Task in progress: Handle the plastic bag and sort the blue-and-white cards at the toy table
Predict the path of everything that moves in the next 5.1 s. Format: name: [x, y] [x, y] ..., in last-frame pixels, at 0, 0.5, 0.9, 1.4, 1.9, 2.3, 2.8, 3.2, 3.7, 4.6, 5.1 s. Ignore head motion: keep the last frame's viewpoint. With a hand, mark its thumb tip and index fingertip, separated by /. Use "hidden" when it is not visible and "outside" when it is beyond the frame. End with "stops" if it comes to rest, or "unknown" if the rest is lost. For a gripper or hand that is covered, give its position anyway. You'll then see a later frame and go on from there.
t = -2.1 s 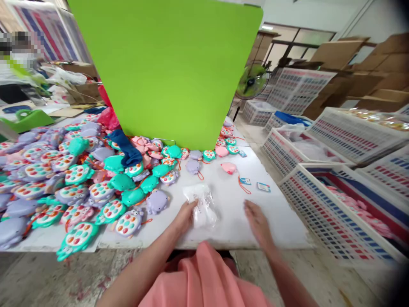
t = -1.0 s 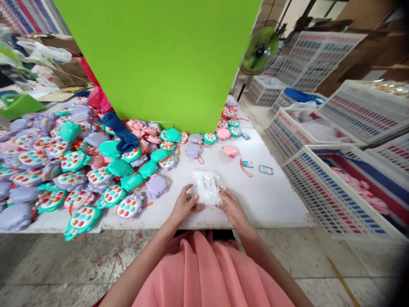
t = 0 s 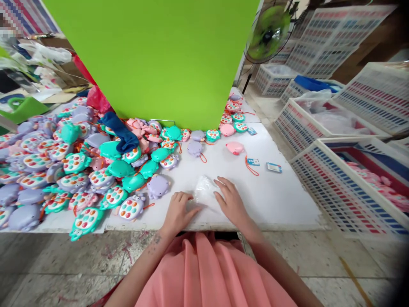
clear plastic bag: [208, 193] [218, 193] [218, 193] [219, 197] [221, 203] [219, 203] [219, 203] [221, 202] [223, 203] stops
bundle of white plastic tag fasteners: [207, 193] [217, 191] [216, 192] [219, 195] [221, 201] [219, 201] [219, 202] [221, 202] [223, 203] stops
left hand: [198, 207]/[193, 199] [197, 202]/[196, 204] [193, 200]/[194, 202] [189, 200]/[198, 196] [196, 199]/[201, 195] [193, 197]/[197, 192] [198, 199]/[199, 198] [207, 207]/[209, 206] [212, 221]/[216, 202] [216, 213]/[220, 205] [214, 207]/[217, 203]
right hand: [217, 192]/[213, 180] [204, 196]/[205, 181] [203, 198]/[204, 181] [207, 205]/[207, 186] [237, 199]/[242, 187] [238, 201]/[241, 188] [239, 201]/[241, 189] [238, 200]/[239, 189] [238, 200]/[237, 190] stops

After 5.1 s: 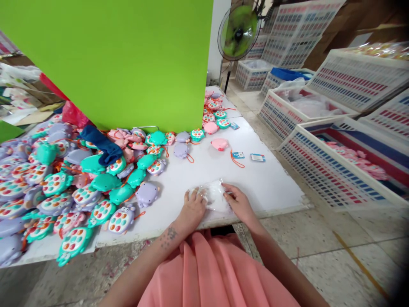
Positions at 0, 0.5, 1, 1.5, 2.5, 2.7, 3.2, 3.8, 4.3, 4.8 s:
clear plastic bag: [214, 198] [214, 197] [210, 196] [209, 195] [217, 209] [216, 209] [213, 209] [211, 213] [210, 211] [212, 215]
bundle of white plastic tag fasteners: [214, 198] [214, 197] [210, 197] [209, 197] [217, 212] [216, 212] [206, 201] [204, 204] [204, 201] [206, 206]
left hand: [204, 205]/[207, 201] [203, 204]/[206, 200] [203, 207]/[206, 199] [202, 205]/[205, 199] [205, 208]/[208, 206] [202, 206]/[208, 203] [196, 206]/[198, 204] [192, 206]/[190, 207] [189, 201]/[192, 199] [196, 207]/[200, 204]
right hand: [226, 193]/[223, 185] [224, 193]/[221, 185] [218, 189]/[215, 181] [217, 188]/[213, 181] [212, 212]/[209, 203] [208, 209]/[209, 204] [208, 204]/[204, 201] [207, 208]/[203, 205] [206, 208]/[202, 205] [204, 209]/[203, 206]

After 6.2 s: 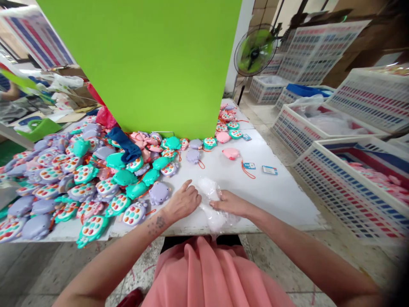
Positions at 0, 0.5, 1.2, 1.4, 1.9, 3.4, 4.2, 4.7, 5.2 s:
clear plastic bag: [217, 213] [218, 202] [217, 192] [217, 191] [221, 188] [227, 180] [226, 187] [226, 188] [223, 191]
bundle of white plastic tag fasteners: [212, 203] [211, 198] [208, 192] [206, 191] [206, 195] [206, 209] [187, 171] [185, 175] [185, 175]
left hand: [198, 198]/[195, 201] [198, 202]/[195, 200] [200, 201]/[201, 202] [197, 200]/[198, 200] [196, 201]/[199, 200] [191, 209]/[192, 211] [184, 178]/[180, 173] [215, 209]/[205, 182] [206, 204]/[202, 184]
right hand: [210, 204]/[213, 207] [216, 186]/[214, 185] [228, 189]/[227, 181] [231, 188]/[228, 181] [238, 183]/[231, 176] [222, 190]/[214, 186] [221, 191]/[218, 184] [240, 179]/[238, 173] [237, 191]/[236, 184]

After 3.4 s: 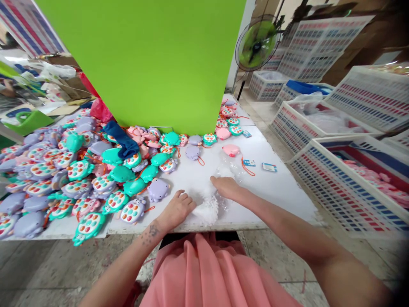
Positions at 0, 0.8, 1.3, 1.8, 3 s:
clear plastic bag: [228, 177] [226, 184] [226, 185] [223, 188] [220, 193]
bundle of white plastic tag fasteners: [206, 206] [187, 167] [185, 172] stops
left hand: [191, 206]/[191, 209] [184, 175]/[179, 170] [215, 206]/[205, 179] [206, 201]/[202, 181] [188, 192]/[190, 191]
right hand: [222, 187]/[214, 183] [221, 188]/[218, 181] [240, 176]/[239, 170] [238, 188]/[237, 181] [228, 192]/[225, 183]

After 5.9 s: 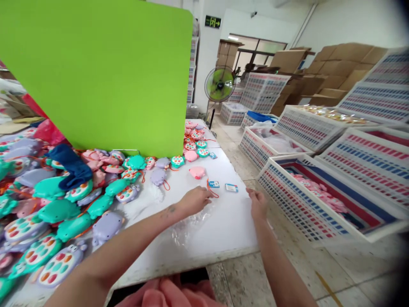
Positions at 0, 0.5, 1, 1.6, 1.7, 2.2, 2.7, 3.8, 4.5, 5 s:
stack of blue-and-white cards: [231, 188] [236, 187] [206, 198] [153, 217] [139, 238] [137, 254] [139, 239] [142, 233] [136, 233] [128, 233]
left hand: [210, 202]/[214, 200] [243, 184]/[240, 184] unknown

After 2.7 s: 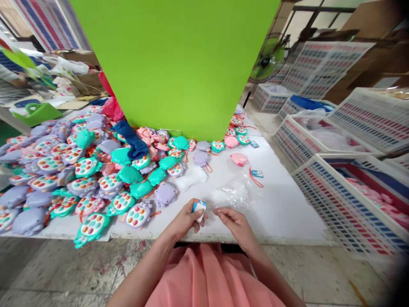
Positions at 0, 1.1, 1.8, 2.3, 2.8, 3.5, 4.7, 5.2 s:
stack of blue-and-white cards: [199, 209] [199, 206] [195, 203] [192, 202] [203, 204] [212, 210] [226, 170] [227, 170]
left hand: [206, 210]/[202, 210] [203, 210]/[204, 204] [198, 200]/[198, 198] [194, 197]/[194, 195] [203, 201]/[205, 201] [218, 211]/[218, 200] [214, 203]/[212, 199] [213, 195]/[213, 197]
right hand: [219, 213]/[215, 214] [207, 209]/[205, 206] [217, 202]/[212, 200] [215, 223]/[204, 221] [213, 208]/[208, 208] [216, 209]/[213, 215] [230, 167]/[229, 170] [217, 199]/[215, 201]

